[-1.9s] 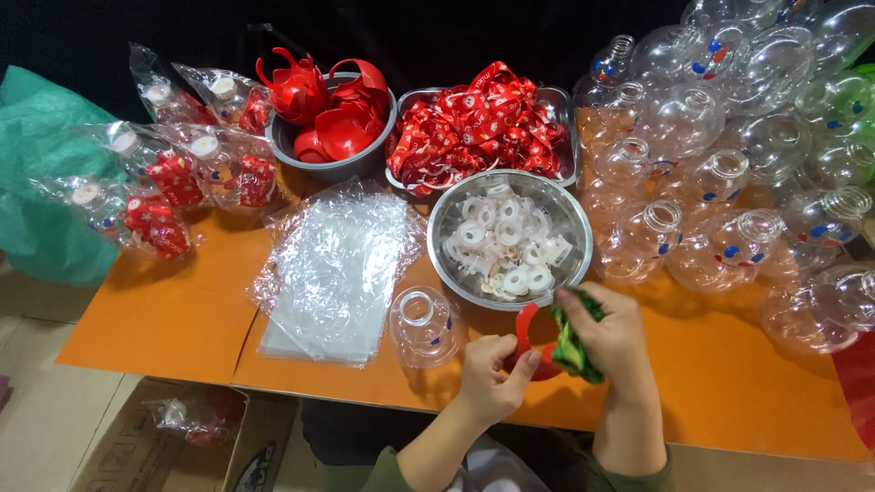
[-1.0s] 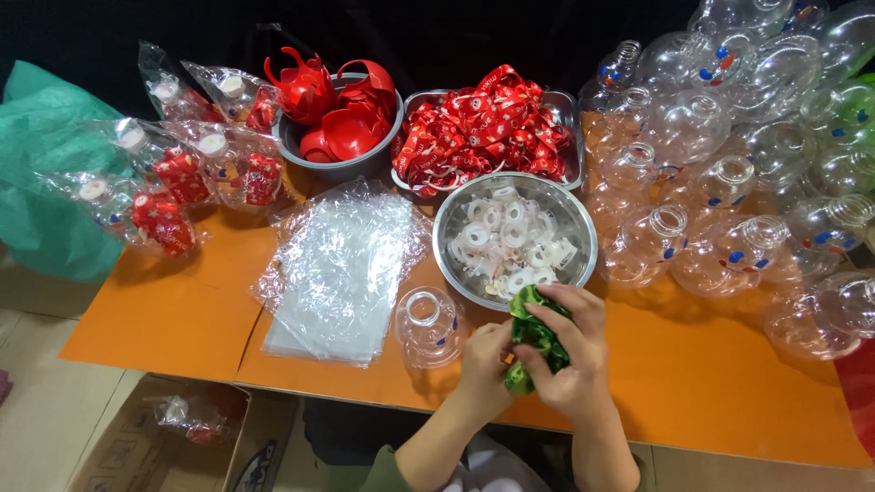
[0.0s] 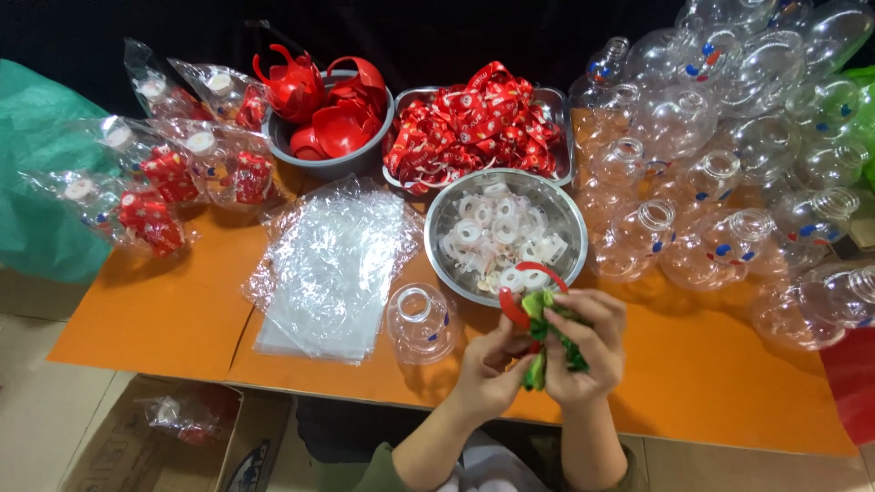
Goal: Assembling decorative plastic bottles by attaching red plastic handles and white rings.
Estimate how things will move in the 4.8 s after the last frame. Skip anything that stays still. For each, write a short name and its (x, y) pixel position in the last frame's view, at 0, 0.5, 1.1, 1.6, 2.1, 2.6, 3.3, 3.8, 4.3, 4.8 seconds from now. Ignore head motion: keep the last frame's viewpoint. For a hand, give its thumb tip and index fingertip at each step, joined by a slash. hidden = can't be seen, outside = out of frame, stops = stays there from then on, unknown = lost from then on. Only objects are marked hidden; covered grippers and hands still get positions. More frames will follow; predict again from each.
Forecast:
red plastic handle shell: (525, 301) (499, 304) (488, 293) (514, 310) (501, 272) (520, 327) (378, 347) (390, 356) (473, 378) (538, 375)
green cloth: (550, 335) (546, 316) (531, 312) (562, 310) (518, 323) (584, 319) (533, 332) (546, 328) (538, 350) (538, 350)
left hand: (537, 356)/(527, 302) (502, 344)/(483, 280) (501, 335)/(486, 280) (496, 338)/(508, 308) (495, 292)/(518, 303) (482, 341)/(510, 332) (335, 381)/(349, 363) (345, 379)/(364, 369) (455, 408)/(475, 380) (459, 340)/(413, 318)
right hand: (554, 332)/(545, 315) (546, 320)/(540, 302) (525, 310)/(530, 319) (553, 281)/(550, 281) (507, 330)/(509, 303) (595, 300)/(591, 294) (562, 342)/(572, 314) (509, 355)/(542, 330) (547, 373)/(529, 328) (579, 338)/(569, 372)

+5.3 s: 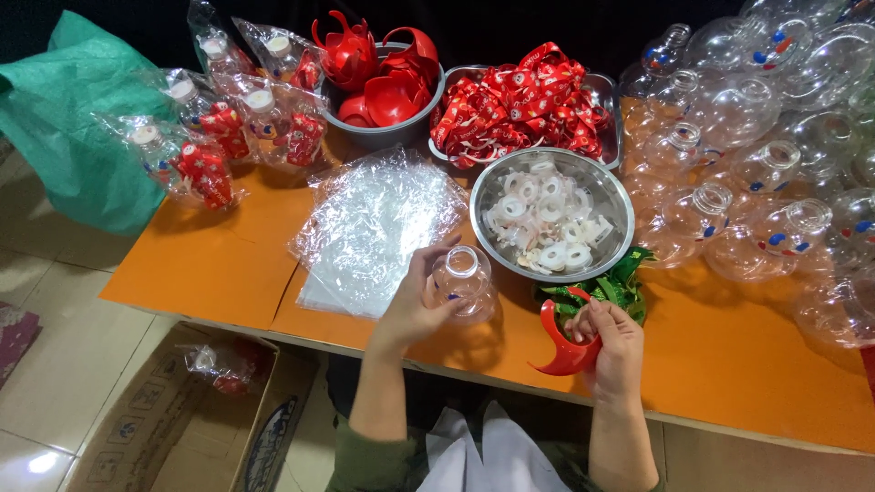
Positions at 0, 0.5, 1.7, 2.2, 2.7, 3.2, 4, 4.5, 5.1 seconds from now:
red plastic handle shell: (567, 342) (549, 348) (514, 346) (509, 346) (506, 348) (478, 367) (470, 345) (469, 336) (472, 333)
left hand: (474, 305)/(454, 253) (475, 312)/(457, 250) (470, 332)/(418, 264) (475, 303)/(442, 271) (477, 315)/(433, 267) (455, 343)/(459, 350) (452, 311)/(447, 327) (453, 296)/(451, 311) (448, 293)/(445, 308)
right hand: (593, 302)/(590, 332) (570, 305)/(573, 332) (526, 310)/(527, 333) (522, 309)/(523, 333) (519, 310)/(522, 335) (494, 335)/(493, 348) (485, 312)/(493, 330) (484, 302)/(493, 320) (490, 294)/(498, 315)

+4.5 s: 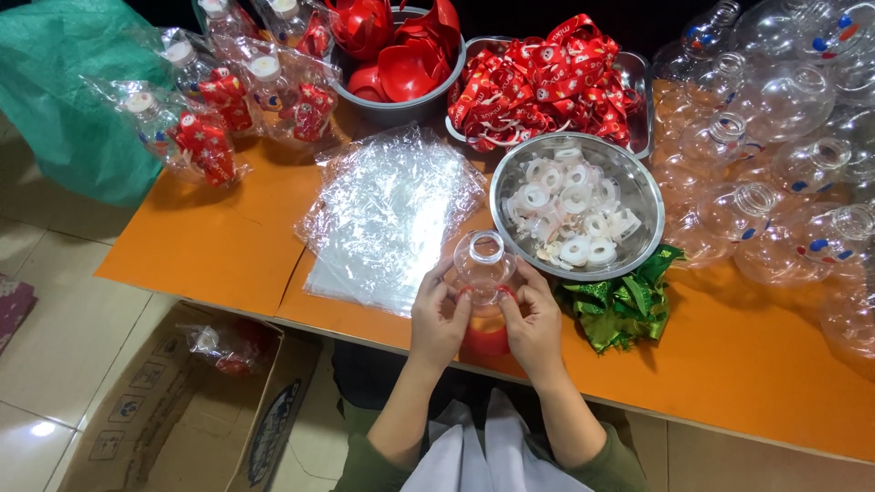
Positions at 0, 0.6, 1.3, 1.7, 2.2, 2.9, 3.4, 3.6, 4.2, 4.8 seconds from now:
red plastic handle shell: (485, 332) (488, 329) (488, 329) (487, 328) (487, 323) (483, 317) (486, 312) (484, 313) (481, 294) (475, 292)
left hand: (470, 290)/(466, 305) (464, 287)/(460, 302) (469, 289)/(464, 306) (465, 296)/(458, 309) (463, 288)/(456, 304) (453, 276)/(454, 299) (456, 284)/(453, 302) (452, 284)/(451, 300) (460, 294)/(444, 280) (527, 331)/(530, 325)
right hand: (502, 297)/(511, 316) (509, 288)/(517, 311) (514, 282)/(514, 308) (514, 281)/(511, 307) (516, 275)/(512, 302) (518, 269)/(502, 290) (520, 274)/(518, 292) (521, 281)/(520, 283) (498, 306)/(508, 270) (566, 299)/(561, 275)

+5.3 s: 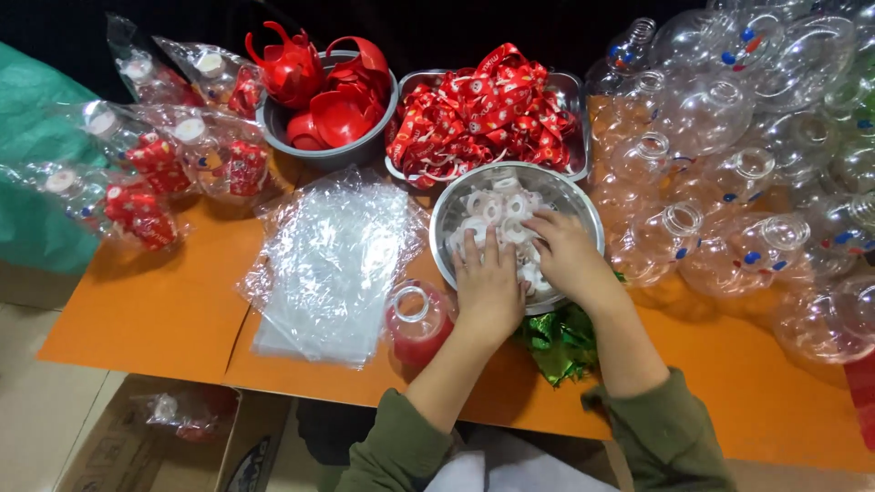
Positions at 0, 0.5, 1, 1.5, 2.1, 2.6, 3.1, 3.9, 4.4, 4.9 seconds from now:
green cloth: (562, 342) (562, 342) (562, 342) (562, 342) (555, 342) (549, 346) (545, 348) stops
white plastic ring: hidden hidden (522, 243) (534, 258) (527, 262) (538, 247) (550, 232) (520, 257) (514, 284) (515, 278)
left hand: (524, 286)/(509, 247) (523, 273)/(500, 239) (533, 264)/(513, 224) (548, 278)/(521, 242) (534, 272)/(523, 235) (537, 248)/(536, 231) (542, 238)/(548, 221) (519, 264)/(508, 248) (522, 288)/(504, 281) (519, 283)/(508, 286)
right hand: (533, 241)/(524, 225) (522, 243)/(517, 229) (524, 257)/(528, 229) (602, 304)/(620, 280) (579, 319)/(584, 320) (564, 319)/(581, 320) (557, 316)/(571, 318) (567, 306)/(575, 307) (569, 303)/(569, 315) (572, 304)/(565, 310)

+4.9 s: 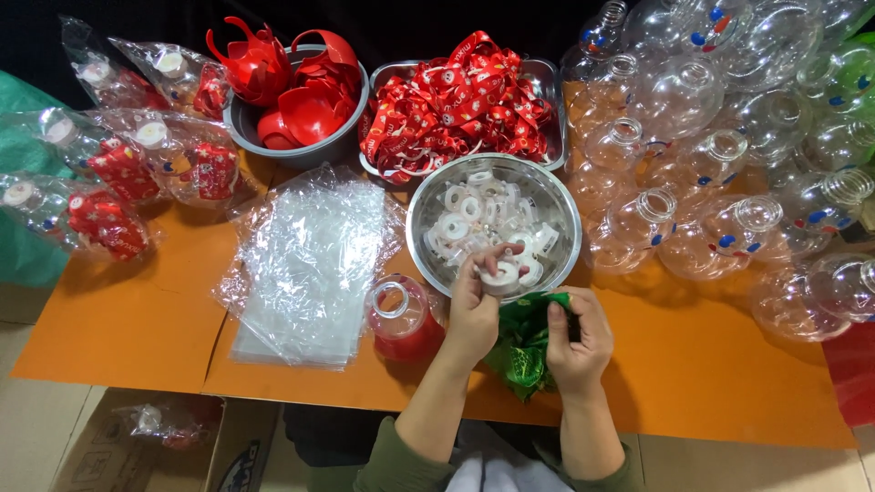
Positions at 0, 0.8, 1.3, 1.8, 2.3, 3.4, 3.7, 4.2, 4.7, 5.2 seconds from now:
green cloth: (526, 342) (521, 352) (519, 352) (512, 359) (518, 356) (514, 366) (511, 367) (510, 368) (510, 361) (515, 356)
white plastic ring: (499, 273) (522, 275) (529, 280) (529, 284) (524, 283) (522, 279) (524, 288) (512, 279) (519, 277) (508, 274)
left hand: (504, 278)/(492, 282) (538, 291)/(524, 272) (540, 302)/(525, 275) (558, 315)/(533, 255) (537, 296)/(534, 267) (531, 295)/(520, 257) (536, 304)/(535, 265) (518, 290)/(509, 254) (525, 296)/(513, 245) (529, 298)/(492, 248)
right hand: (557, 297)/(550, 304) (521, 297)/(508, 300) (551, 306)/(545, 291) (524, 296)/(531, 300) (545, 305)/(545, 288) (523, 305)/(533, 299) (540, 294)/(543, 294) (515, 295)/(508, 294) (528, 304)/(524, 300) (545, 304)/(547, 287)

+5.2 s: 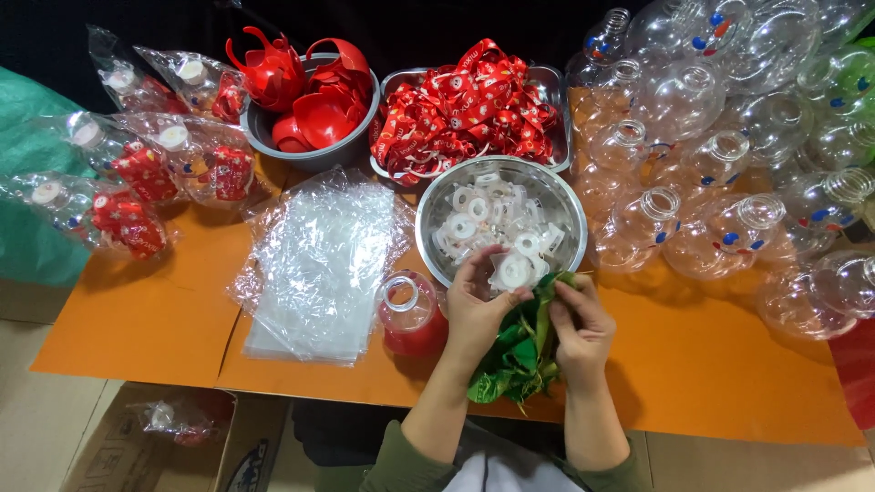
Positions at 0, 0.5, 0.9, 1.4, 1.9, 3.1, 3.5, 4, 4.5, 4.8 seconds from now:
green cloth: (521, 350) (511, 356) (517, 357) (517, 358) (521, 350) (518, 354) (518, 357) (522, 343) (554, 328) (538, 340)
white plastic ring: (514, 271) (505, 269) (520, 281) (517, 285) (511, 284) (509, 290) (525, 299) (492, 276) (502, 294) (498, 299)
left hand: (535, 294)/(498, 246) (526, 289)/(488, 242) (532, 301)/(502, 249) (523, 298)/(509, 257) (533, 307)/(497, 260) (520, 300)/(509, 268) (538, 317)/(527, 282) (501, 281)/(488, 254) (508, 298)/(498, 271) (507, 308)/(493, 283)
right hand: (551, 301)/(552, 284) (515, 302)/(518, 279) (521, 301)/(540, 274) (520, 306)/(540, 280) (547, 296)/(548, 278) (554, 295)/(535, 296) (552, 292)/(539, 294) (493, 373)/(516, 337) (542, 341)/(533, 324) (532, 339)/(525, 313)

